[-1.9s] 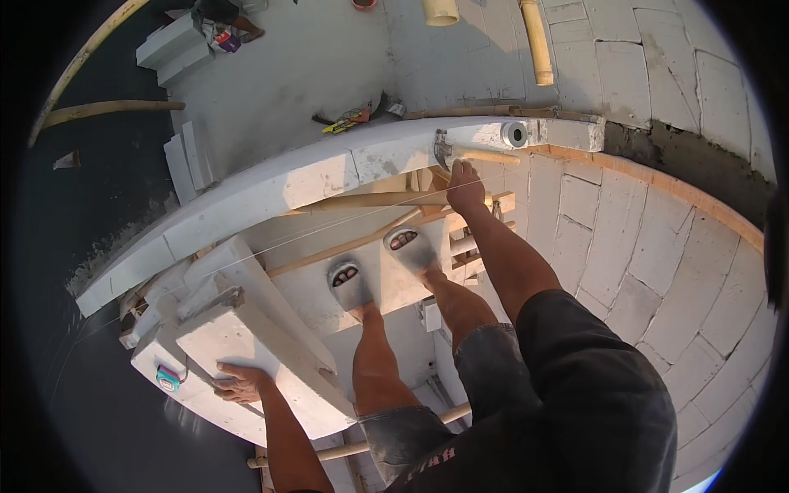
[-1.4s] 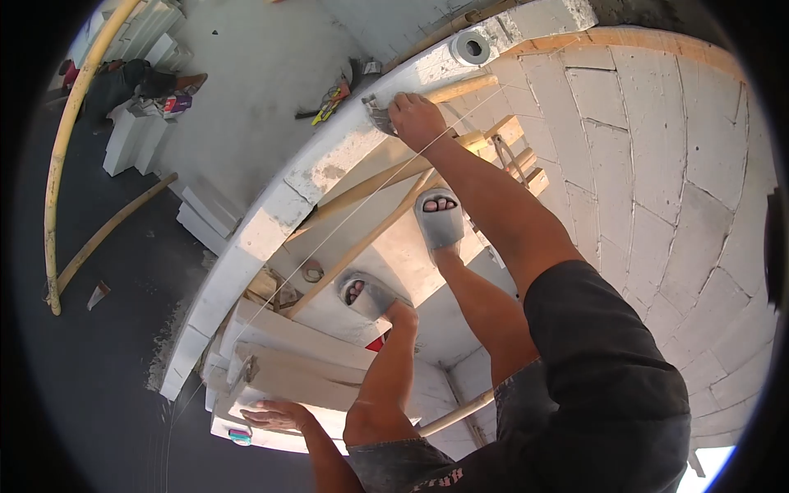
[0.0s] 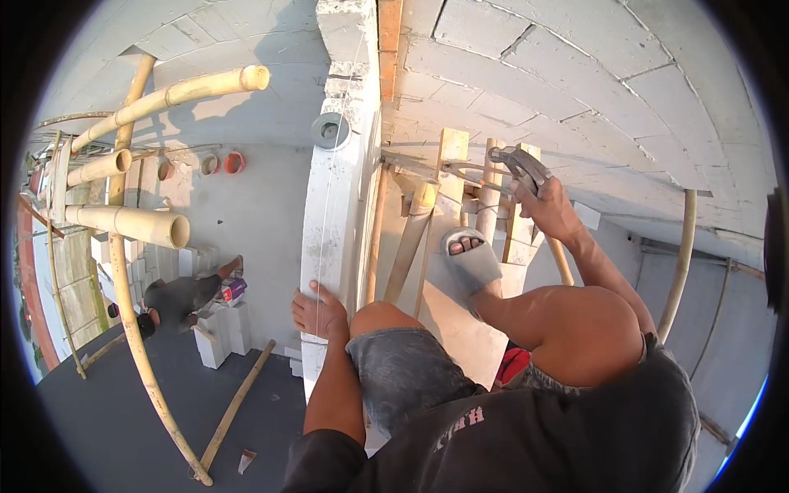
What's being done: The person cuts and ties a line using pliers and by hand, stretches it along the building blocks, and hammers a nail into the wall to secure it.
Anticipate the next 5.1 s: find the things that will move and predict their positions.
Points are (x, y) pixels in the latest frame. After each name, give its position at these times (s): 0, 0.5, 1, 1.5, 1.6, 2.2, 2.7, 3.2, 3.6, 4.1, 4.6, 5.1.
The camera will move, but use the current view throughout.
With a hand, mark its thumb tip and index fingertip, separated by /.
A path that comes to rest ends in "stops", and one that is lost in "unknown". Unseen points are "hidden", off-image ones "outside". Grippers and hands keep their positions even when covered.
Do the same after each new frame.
claw hammer with wooden handle: (525, 171) (508, 228) (467, 215) (479, 217) (479, 217) (479, 217) (479, 217) (479, 217) (479, 217) (479, 217) (479, 217) (472, 215)
grey ring-shaped line spool: (329, 129) (329, 129) (329, 129) (329, 129) (329, 129) (414, 316) (405, 291) hidden hidden hidden hidden hidden
flat chunk of grey mortar: (345, 84) (345, 84) (345, 84) (345, 84) (345, 84) (345, 84) (345, 84) (336, 109) (332, 75) (341, 68) (548, 172) hidden
left hand: (312, 282)/(296, 292) (314, 281)/(296, 291) (335, 277)/(290, 293) stops
right hand: (510, 186)/(517, 183) (507, 233)/(508, 217) (470, 217)/(468, 202) (366, 151)/(363, 109) (338, 146)/(330, 101) (423, 324)/(408, 308) (384, 266)/(389, 261) (349, 122)/(349, 119) (344, 78)/(347, 78) (352, 84)/(351, 86) (548, 181)/(548, 188) (492, 235)/(497, 220)

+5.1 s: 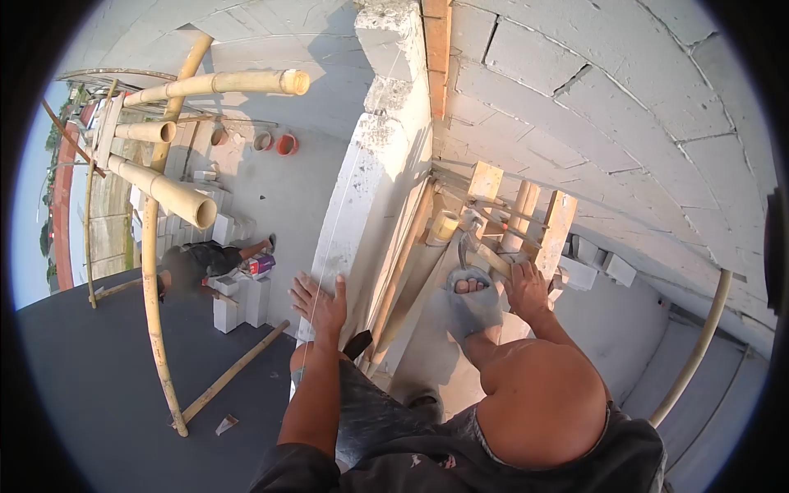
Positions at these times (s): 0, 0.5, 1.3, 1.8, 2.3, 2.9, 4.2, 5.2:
claw hammer with wooden handle: (492, 258) (453, 189) (393, 125) (395, 116) (391, 117) (423, 117) (430, 125) (417, 123)
right hand: (504, 284)/(514, 269) (463, 213)/(477, 199) (401, 134)/(419, 126) (396, 128)/(416, 119) (391, 127)/(413, 118) (423, 136)/(446, 134) (427, 147)/(449, 143) (413, 137)/(432, 129)

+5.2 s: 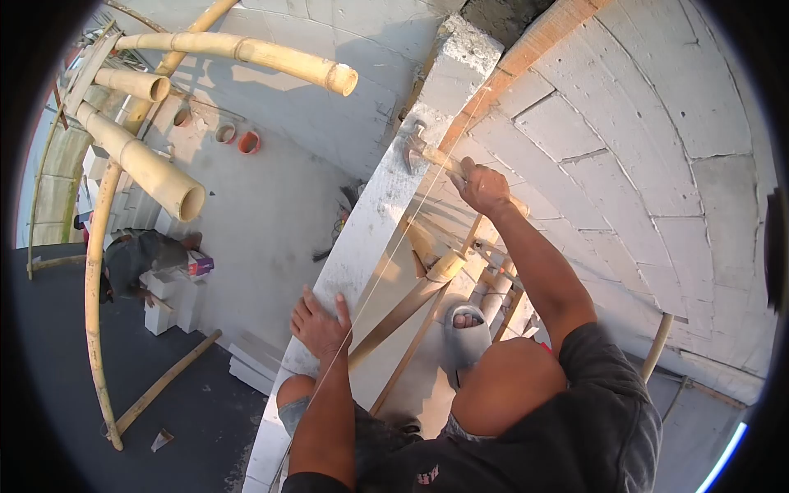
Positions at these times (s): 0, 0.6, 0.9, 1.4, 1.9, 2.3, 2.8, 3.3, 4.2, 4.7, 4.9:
claw hammer with wooden handle: (444, 160) (465, 161) (437, 204) (485, 231) (431, 180) (430, 141) (458, 151) (459, 160) (430, 139) (448, 150) (472, 159)
left hand: (337, 297)/(304, 289) (336, 298)/(304, 288) (336, 296)/(304, 287) (445, 260)/(424, 225) (368, 265)/(337, 245) (339, 283)/(309, 266) stops
right hand: (450, 175)/(465, 172) (467, 184)/(482, 186) (446, 219)/(462, 213) (491, 251)/(502, 259) (441, 194)/(455, 187) (436, 158)/(452, 158) (463, 168)/(478, 170) (463, 176)/(479, 180) (440, 155)/(458, 156) (457, 169)/(474, 170) (476, 178)/(491, 181)

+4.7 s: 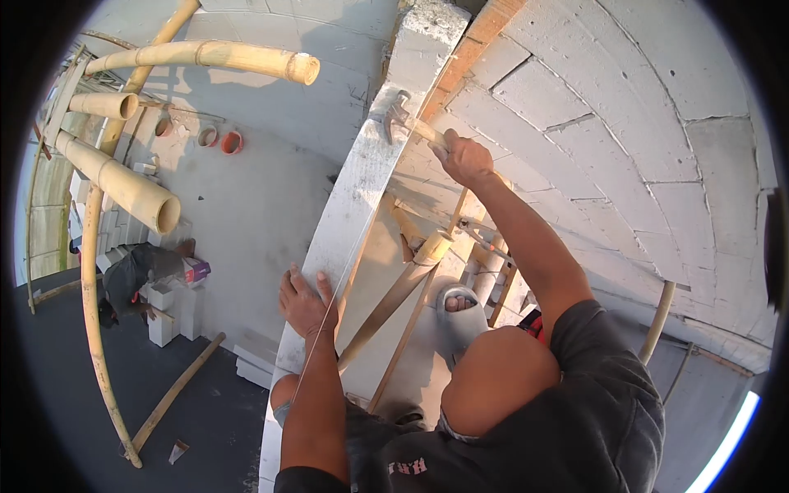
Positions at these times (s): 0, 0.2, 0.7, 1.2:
claw hammer with wooden handle: (422, 128) (448, 135) (424, 134) (516, 205)
right hand: (433, 147)/(452, 146) (454, 154)/(470, 156) (433, 151)/(451, 150) (517, 225)/(523, 234)

